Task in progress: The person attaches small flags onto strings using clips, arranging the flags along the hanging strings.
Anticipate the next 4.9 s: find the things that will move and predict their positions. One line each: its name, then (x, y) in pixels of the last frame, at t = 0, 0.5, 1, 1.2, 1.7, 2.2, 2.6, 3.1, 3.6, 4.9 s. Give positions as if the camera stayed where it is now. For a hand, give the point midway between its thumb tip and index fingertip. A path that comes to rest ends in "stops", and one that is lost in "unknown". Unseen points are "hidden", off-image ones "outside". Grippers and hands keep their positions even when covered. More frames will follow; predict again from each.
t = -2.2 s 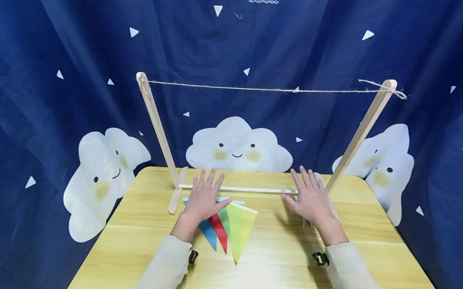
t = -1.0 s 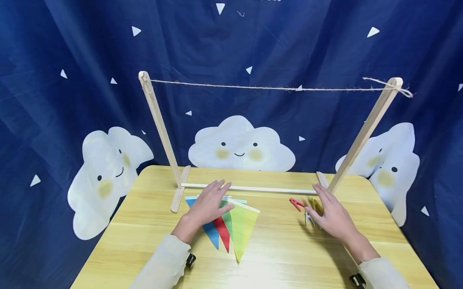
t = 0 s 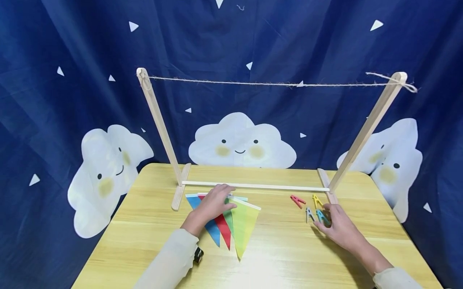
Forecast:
yellow triangular flag: (244, 222) (244, 222) (244, 222) (244, 222) (244, 222) (244, 221) (244, 221) (245, 217) (246, 215) (267, 176)
light blue clothespin: (321, 216) (321, 216) (321, 216) (321, 216) (321, 216) (322, 215) (321, 216) (322, 216) (324, 216) (333, 180)
left hand: (235, 199) (236, 201) (235, 202) (235, 202) (234, 202) (233, 203) (233, 203) (238, 199) (236, 197) (257, 162)
right hand: (319, 216) (317, 220) (323, 223) (323, 224) (324, 224) (323, 224) (323, 224) (323, 224) (325, 224) (336, 182)

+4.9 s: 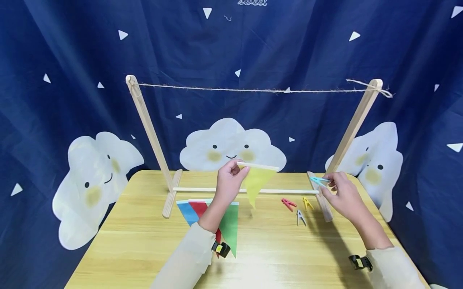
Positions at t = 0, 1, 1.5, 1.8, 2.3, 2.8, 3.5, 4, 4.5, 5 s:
yellow triangular flag: (256, 179) (274, 148) (290, 140) (301, 135) (315, 128) (324, 122) (335, 118) (337, 115) stops
light blue clothespin: (320, 181) (340, 143) (352, 122) (356, 106) (353, 85) (357, 78) (354, 82) (347, 86) stops
left hand: (247, 166) (262, 138) (279, 125) (290, 119) (304, 110) (311, 106) (320, 102) (322, 98) stops
right hand: (323, 184) (346, 144) (359, 121) (363, 105) (364, 81) (365, 72) (363, 73) (356, 77) (353, 82) (353, 83)

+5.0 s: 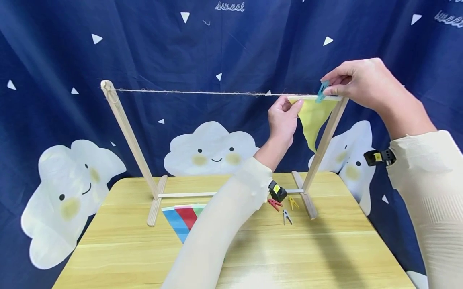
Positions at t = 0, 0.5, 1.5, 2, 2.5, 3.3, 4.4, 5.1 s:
left hand: (302, 98) (305, 98) (300, 106) (283, 108) (266, 115) (244, 139) (225, 170) (211, 188)
right hand: (328, 85) (330, 83) (329, 84) (333, 80) (342, 87) (324, 135) (292, 176) (286, 196)

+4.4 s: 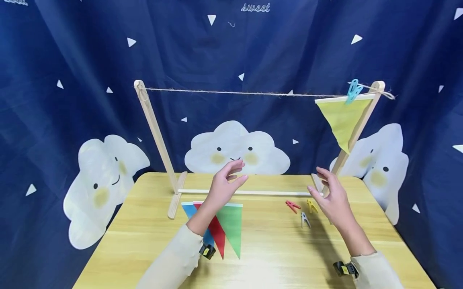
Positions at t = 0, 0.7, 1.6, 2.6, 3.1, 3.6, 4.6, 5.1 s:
left hand: (245, 169) (230, 186) (222, 203) (219, 206) stops
right hand: (313, 178) (305, 198) (302, 218) (303, 224) stops

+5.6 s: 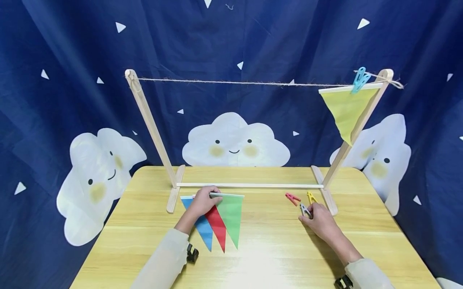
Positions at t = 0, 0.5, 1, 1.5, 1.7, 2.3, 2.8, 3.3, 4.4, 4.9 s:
green triangular flag: (231, 213) (230, 212) (232, 205) (234, 198) (235, 196) (238, 190) (243, 181) (249, 169) (265, 152) (271, 142)
gray clothespin: (305, 210) (304, 209) (304, 203) (303, 192) (303, 188) (307, 172) (306, 161) (306, 151) (311, 122) (313, 106)
left hand: (220, 198) (222, 195) (223, 189) (225, 183) (226, 182) (229, 178) (234, 167) (239, 156) (253, 136) (258, 126)
right hand: (304, 217) (306, 217) (306, 206) (305, 195) (306, 191) (310, 175) (311, 162) (310, 151) (314, 121) (318, 102)

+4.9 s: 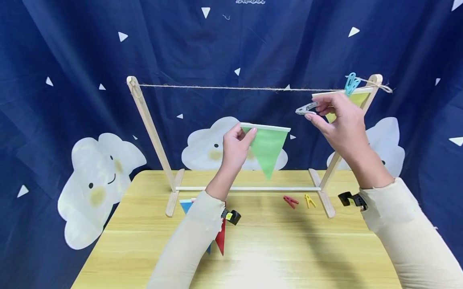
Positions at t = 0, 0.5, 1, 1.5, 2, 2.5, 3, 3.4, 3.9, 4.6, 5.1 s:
green triangular flag: (267, 144) (275, 132) (278, 123) (282, 118) (284, 115) (285, 113) (286, 112) (285, 113) (286, 117) stops
gray clothespin: (307, 109) (306, 92) (302, 79) (296, 77) (292, 80) (291, 83) (289, 86) (288, 87) stops
left hand: (254, 129) (261, 116) (263, 106) (265, 100) (267, 96) (269, 93) (271, 92) (271, 92) (271, 97) stops
right hand: (311, 106) (309, 89) (305, 74) (299, 71) (293, 70) (291, 74) (290, 77) (288, 80) (288, 84) (288, 85) (291, 80)

